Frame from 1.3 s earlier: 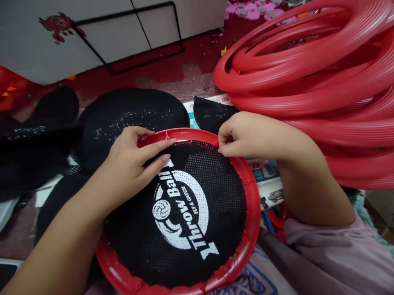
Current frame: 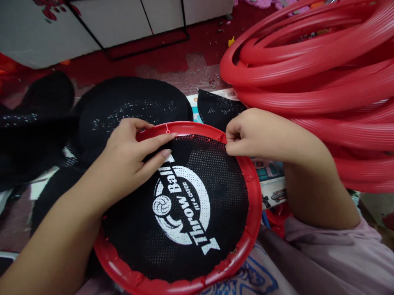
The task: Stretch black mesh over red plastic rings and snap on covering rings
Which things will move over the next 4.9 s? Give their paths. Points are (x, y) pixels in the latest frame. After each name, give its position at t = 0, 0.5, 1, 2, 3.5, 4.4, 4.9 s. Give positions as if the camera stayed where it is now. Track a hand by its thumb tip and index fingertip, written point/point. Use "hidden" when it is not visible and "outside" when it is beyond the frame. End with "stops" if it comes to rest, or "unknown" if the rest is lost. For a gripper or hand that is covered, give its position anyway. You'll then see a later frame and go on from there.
red ring with black printed mesh: (179, 208) (177, 208) (172, 215) (183, 207) (183, 215) (97, 135) hidden
ribbed red covering ring: (308, 39) (308, 39) (308, 39) (308, 39) (309, 17) hidden hidden
left hand: (166, 150)/(173, 136) (165, 149)/(172, 136) (172, 155)/(213, 147) (212, 164)/(217, 137) outside/(136, 272) unknown
right hand: (235, 148)/(241, 154) (232, 149)/(237, 154) (231, 149)/(230, 155) (238, 151)/(241, 160) (222, 96)/(236, 80) unknown

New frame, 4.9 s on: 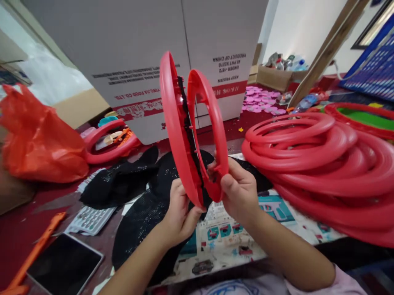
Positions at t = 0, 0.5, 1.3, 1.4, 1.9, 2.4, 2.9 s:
red ring with black printed mesh: (182, 131) (164, 150) (173, 141) (173, 137) (167, 140) (173, 141) (172, 141)
ribbed red covering ring: (207, 135) (193, 141) (182, 137) (185, 131) (184, 134) (184, 138) (185, 138)
left hand: (203, 205)/(201, 188) (189, 213)/(189, 191) (203, 219)/(188, 175) (204, 221)/(190, 180) (202, 219)/(187, 180) (198, 219)/(185, 181) (204, 224)/(189, 186)
right hand: (222, 177)/(209, 164) (202, 209)/(197, 174) (202, 217)/(192, 187) (203, 218)/(191, 196) unknown

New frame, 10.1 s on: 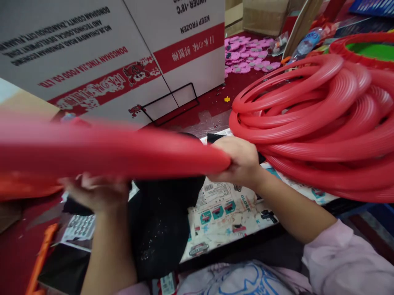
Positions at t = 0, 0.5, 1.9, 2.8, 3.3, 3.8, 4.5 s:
red ring with black printed mesh: (105, 154) (170, 138) outside outside hidden hidden hidden
ribbed red covering ring: (105, 143) (171, 142) outside outside hidden hidden hidden
right hand: (201, 170)/(208, 161) (206, 141)/(211, 147) (125, 291)/(147, 252) unknown

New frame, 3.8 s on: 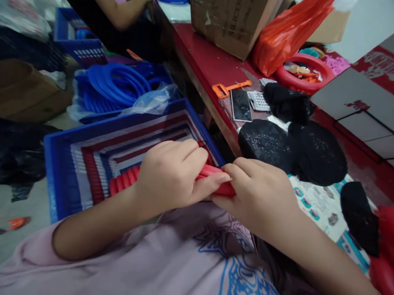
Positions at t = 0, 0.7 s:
red ring with black printed mesh: (209, 179) (204, 165)
ribbed red covering ring: (211, 175) (206, 162)
left hand: (228, 181)/(200, 170) (181, 136)/(188, 142)

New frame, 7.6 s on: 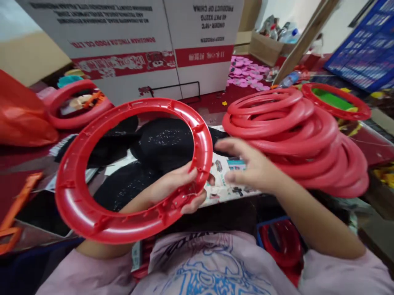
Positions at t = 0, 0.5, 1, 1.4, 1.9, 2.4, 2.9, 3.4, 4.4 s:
red plastic ring with pegs: (135, 170) (128, 163) (123, 158) (116, 149) (122, 149) (125, 149) (118, 159) (121, 156) (123, 167)
right hand: (225, 172)/(220, 142) (190, 158)/(192, 161) (182, 160)/(186, 159) (186, 162)/(191, 164) (189, 161)/(193, 160) (191, 155)/(193, 159) (190, 156)/(194, 156) (194, 156)/(192, 160) (190, 166)/(197, 168)

